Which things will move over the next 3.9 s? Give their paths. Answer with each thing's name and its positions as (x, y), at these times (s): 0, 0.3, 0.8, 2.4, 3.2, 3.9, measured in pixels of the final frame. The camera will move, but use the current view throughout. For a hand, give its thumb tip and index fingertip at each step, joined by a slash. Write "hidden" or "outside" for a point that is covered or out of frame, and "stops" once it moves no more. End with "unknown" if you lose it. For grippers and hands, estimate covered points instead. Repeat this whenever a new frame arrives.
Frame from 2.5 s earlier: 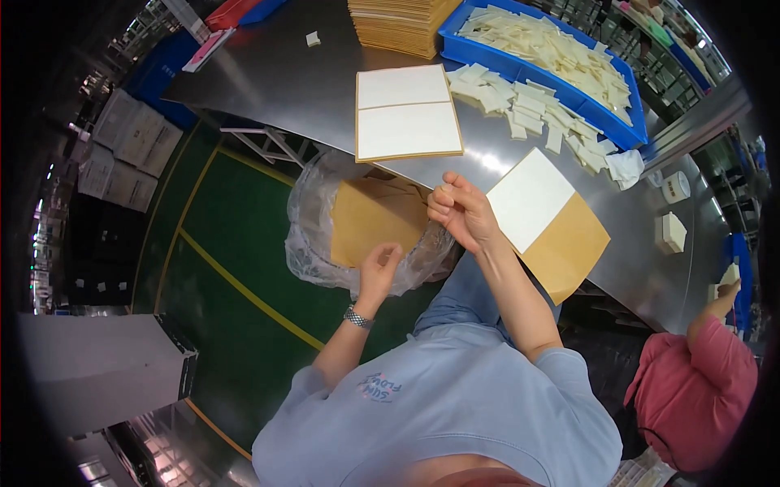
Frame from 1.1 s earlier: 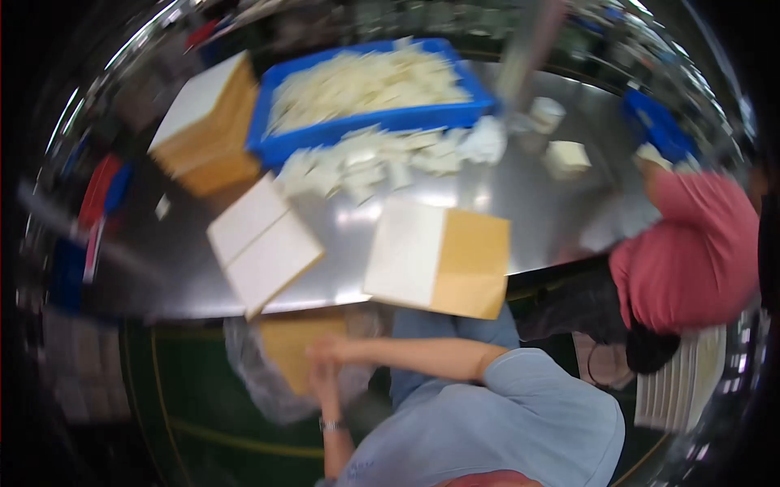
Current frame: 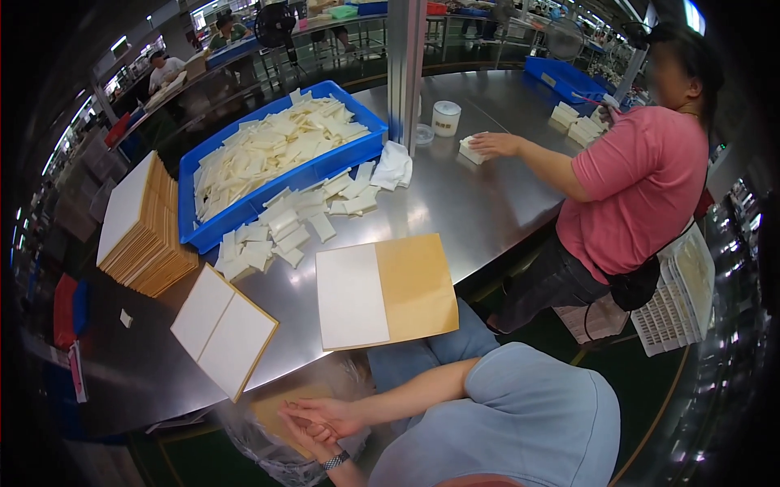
left hand: (278, 416)/(282, 400) (278, 409)/(281, 395) (280, 412)/(284, 398) (292, 425)/(301, 424) (294, 400)/(306, 380) (299, 418)/(305, 413)
right hand: (294, 400)/(278, 412) (294, 399)/(277, 415) (291, 390)/(272, 408) (285, 397)/(285, 400) (306, 372)/(308, 387) (319, 405)/(326, 405)

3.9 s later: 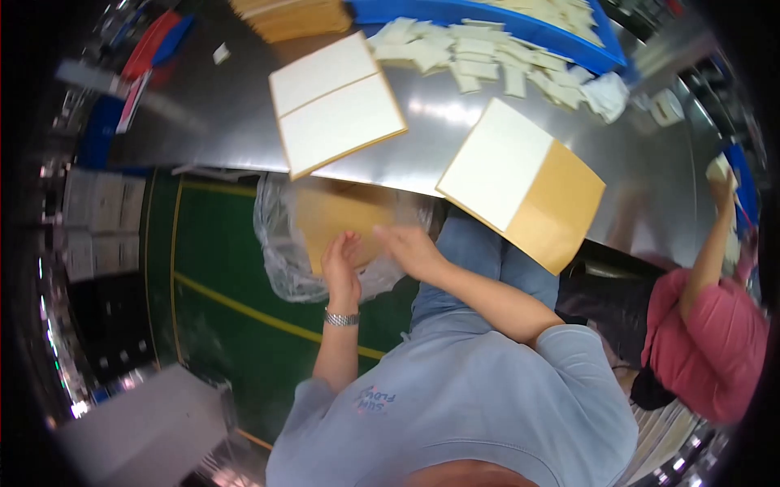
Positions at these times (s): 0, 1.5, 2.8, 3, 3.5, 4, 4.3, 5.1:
yellow backing sheet with white pads: (524, 186) (524, 186) (535, 200) (539, 196) (537, 190) (549, 190) (545, 187) (550, 176)
left hand: (341, 234)/(351, 232) (412, 40)/(386, 25) (510, 142)/(502, 120) (520, 126)/(515, 98) (534, 201)/(549, 168) (542, 200)/(549, 149) (541, 198)/(547, 148) (536, 113)/(533, 90)
right hand: (376, 237)/(381, 242) (549, 69)/(572, 69) (566, 75)/(569, 88) (571, 77)/(561, 82) (671, 334)/(686, 321) (587, 190)/(594, 155) (584, 172)/(590, 148) (594, 185)/(594, 165)

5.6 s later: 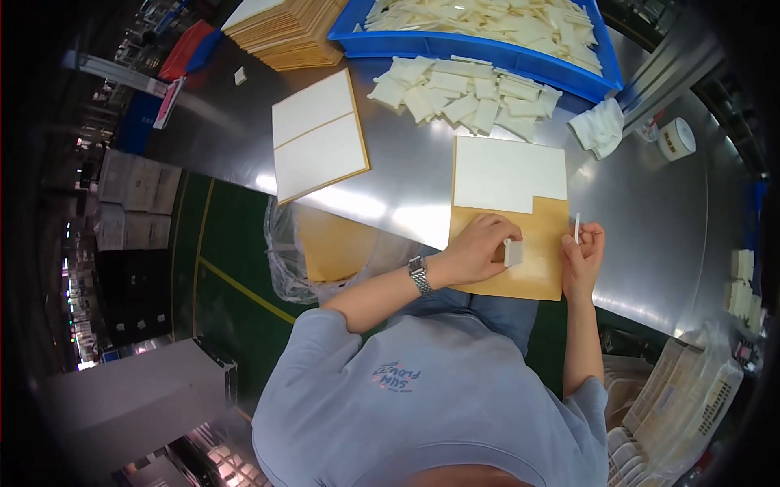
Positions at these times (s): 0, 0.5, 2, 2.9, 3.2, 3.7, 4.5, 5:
white rectangular adhesive pad: (576, 228) (564, 216) (507, 240) (513, 241) stops
white rectangular adhesive pad: hidden hidden hidden hidden (553, 189) (616, 172) (565, 230) (564, 221)
small cream sachet: hidden hidden (483, 113) (483, 113) (483, 113) (483, 113) (502, 155) (514, 185)
left hand: (505, 260)/(517, 238) (484, 264)/(500, 226) (485, 256)/(502, 214) (485, 259)/(508, 235) (487, 254)/(509, 244) (494, 249)/(512, 235) (499, 105)/(505, 100) (494, 194)/(510, 180)
right hand: (568, 235)/(583, 221) (560, 230)/(561, 220) (507, 259)/(514, 229) (522, 263)/(526, 237) (535, 249)/(531, 227) (635, 166)/(632, 152) (555, 239)/(571, 229) (558, 239)/(567, 225)

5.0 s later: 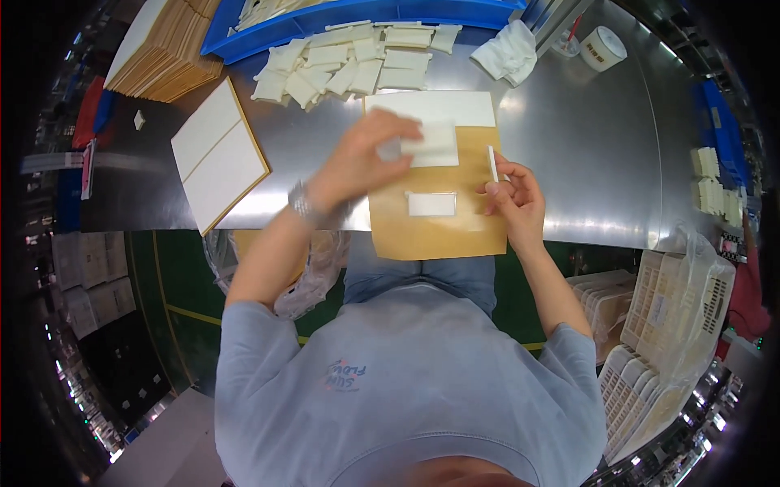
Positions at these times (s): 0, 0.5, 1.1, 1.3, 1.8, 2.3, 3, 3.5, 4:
white rectangular adhesive pad: (492, 164) (486, 166) (436, 208) (433, 206) (432, 204) stops
small cream sachet: (423, 142) (434, 207) hidden hidden hidden hidden hidden hidden hidden
white rectangular adhesive pad: hidden hidden hidden hidden hidden (475, 119) (473, 84) (493, 144) (493, 181)
small cream sachet: hidden hidden hidden hidden hidden (365, 76) (365, 76) (365, 76) (327, 64)
left hand: (405, 158)/(417, 138) (414, 225)/(427, 203) (413, 221)/(422, 176) (412, 220)/(422, 175) (414, 220)/(421, 185) (414, 221)/(420, 204) (414, 221)/(430, 203) (375, 79)/(356, 70) (337, 84)/(320, 63)
right hand: (491, 185)/(497, 168) (488, 187)/(490, 170) (448, 219)/(453, 187) (446, 218)/(450, 185) (444, 217)/(445, 192) (453, 218)/(460, 181) (475, 95)/(473, 73) (493, 151)/(496, 128) (488, 184)/(501, 151)

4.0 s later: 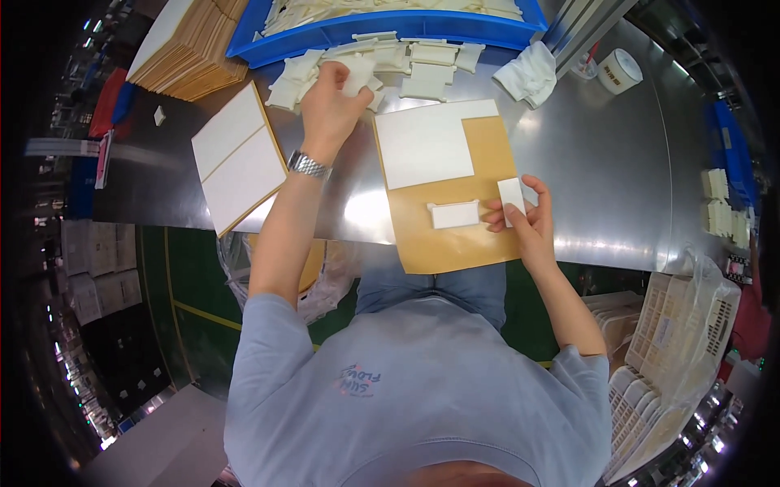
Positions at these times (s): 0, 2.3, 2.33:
white rectangular adhesive pad: (512, 201) (461, 220) (461, 220)
left hand: (364, 95)/(349, 73) (448, 237)/(453, 192) (448, 236)/(453, 194)
right hand: (507, 204)/(520, 172) (473, 234)/(478, 196) (472, 234)/(477, 196)

